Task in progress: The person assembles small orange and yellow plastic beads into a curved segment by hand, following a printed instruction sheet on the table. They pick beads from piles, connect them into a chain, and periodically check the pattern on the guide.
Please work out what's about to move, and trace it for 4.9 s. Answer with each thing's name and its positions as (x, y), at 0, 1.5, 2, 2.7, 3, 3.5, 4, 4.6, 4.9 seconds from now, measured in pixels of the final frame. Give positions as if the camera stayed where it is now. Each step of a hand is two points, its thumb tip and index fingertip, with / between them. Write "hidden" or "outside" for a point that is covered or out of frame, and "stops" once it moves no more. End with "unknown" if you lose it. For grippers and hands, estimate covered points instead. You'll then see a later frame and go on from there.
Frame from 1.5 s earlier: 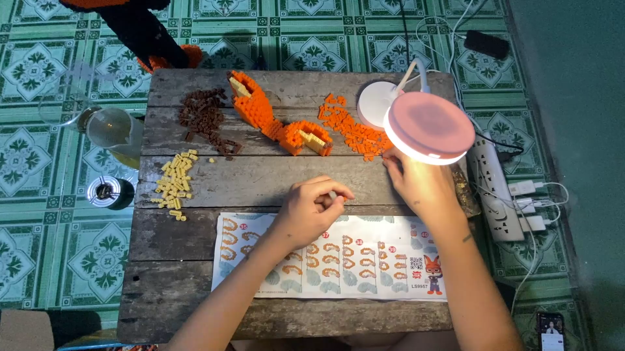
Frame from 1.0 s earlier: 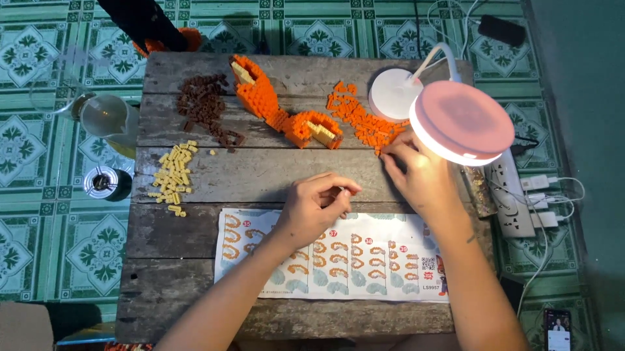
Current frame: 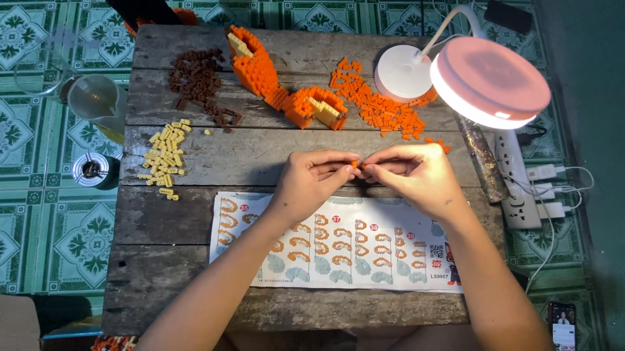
right hand: (373, 171)/(367, 163) (372, 172)/(367, 163) (368, 171)/(363, 165) (374, 121)/(372, 115) (373, 118)/(377, 113) (374, 162)/(373, 152) (373, 167)/(373, 156) (371, 168)/(370, 159) (368, 167)/(368, 159)

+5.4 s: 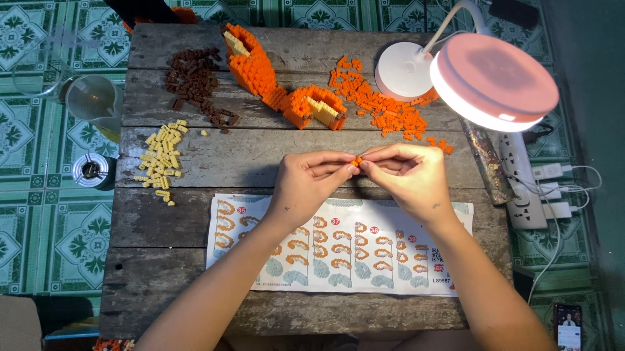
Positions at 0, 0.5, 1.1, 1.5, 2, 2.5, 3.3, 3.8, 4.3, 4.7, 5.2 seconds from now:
tiny orange bead: hidden hidden hidden hidden hidden hidden (363, 156) (360, 161) (355, 163) stops
left hand: (351, 169)/(352, 156) (352, 169)/(353, 156) (351, 173)/(353, 171) (338, 165)/(342, 161) (341, 167)/(343, 166) (341, 166)/(342, 165) (340, 169)/(342, 168) stops
right hand: (364, 169)/(365, 159) (361, 170)/(364, 161) (380, 119)/(374, 112) (371, 109)/(369, 99) (374, 109)/(369, 106) (372, 110)/(371, 105) (374, 161)/(371, 157) (373, 163)/(368, 163) (368, 167)/(363, 167) (364, 168)/(362, 170) (361, 170)/(363, 170)

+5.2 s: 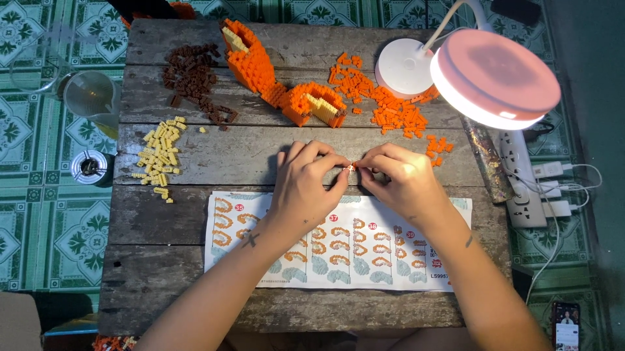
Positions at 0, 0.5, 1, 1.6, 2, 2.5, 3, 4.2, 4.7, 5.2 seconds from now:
left hand: (345, 170)/(346, 167) (346, 171)/(345, 168) (346, 170)/(345, 167) (347, 171)/(347, 164) (344, 171)/(349, 163) (348, 169)/(349, 164) (360, 177)/(367, 168) stops
right hand: (363, 169)/(364, 169) (363, 169)/(363, 169) (364, 172)/(364, 169) (366, 174)/(365, 176) (402, 135)/(396, 126) (393, 134)/(393, 127) (396, 134)/(396, 133) (419, 139)/(415, 134) (382, 177)/(378, 172) (373, 179)/(371, 175)

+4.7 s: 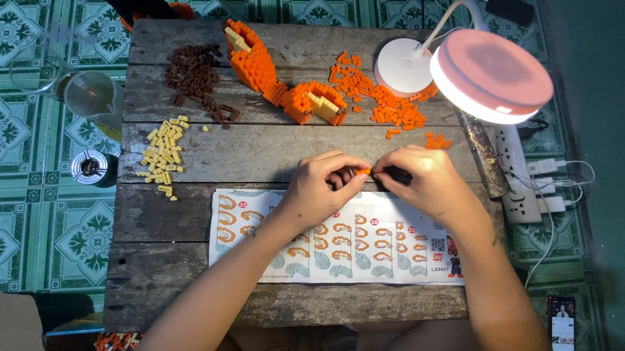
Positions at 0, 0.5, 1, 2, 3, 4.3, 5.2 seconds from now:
small orange bead segment: (362, 172) (362, 169) (361, 163) (358, 163) (358, 160) (356, 158) (361, 161)
tiny orange bead: hidden (369, 167) (370, 161) (365, 161) hidden (368, 155) hidden
left hand: (361, 177)/(367, 166) (359, 176)/(365, 166) (357, 173)/(361, 160) (355, 172)/(358, 159) (353, 168)/(356, 157) (353, 161)/(356, 152) (354, 169)/(359, 156)
right hand: (384, 174)/(380, 169) (375, 177)/(374, 172) (380, 173)/(378, 157) (372, 173)/(373, 160) (372, 168)/(374, 158) (376, 160)/(375, 153) (373, 168)/(374, 161)

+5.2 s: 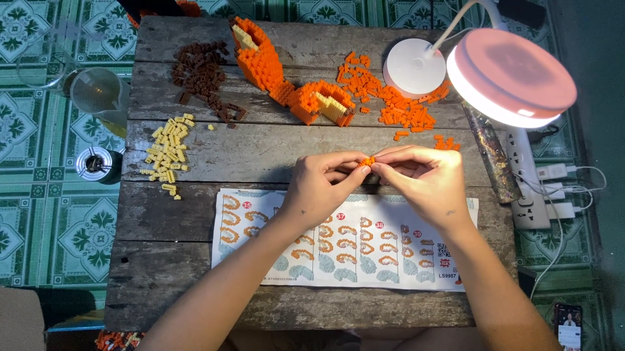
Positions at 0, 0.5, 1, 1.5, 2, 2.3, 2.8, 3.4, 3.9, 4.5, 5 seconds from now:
tiny orange bead: (398, 136) (398, 136) (397, 138) (376, 155) (377, 154) (378, 153) (372, 157) (371, 157) (371, 154) (373, 153) hidden
right hand: (379, 169)/(380, 162) (413, 134)/(408, 128) (404, 139)/(400, 139) (383, 160)/(382, 157) (390, 156)/(382, 152) (387, 156)/(384, 154) (380, 164)/(378, 161) (376, 162)/(376, 160) (378, 160)/(378, 158) (379, 161)/(379, 157) (375, 158)/(374, 159)

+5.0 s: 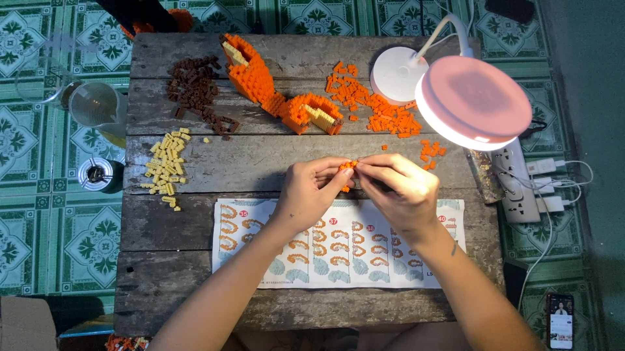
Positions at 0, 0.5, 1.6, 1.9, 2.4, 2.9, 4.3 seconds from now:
right hand: (359, 166)/(357, 167) (433, 137)/(434, 123) (373, 172)/(372, 173) (372, 173)/(369, 175) (362, 178)/(362, 179) stops

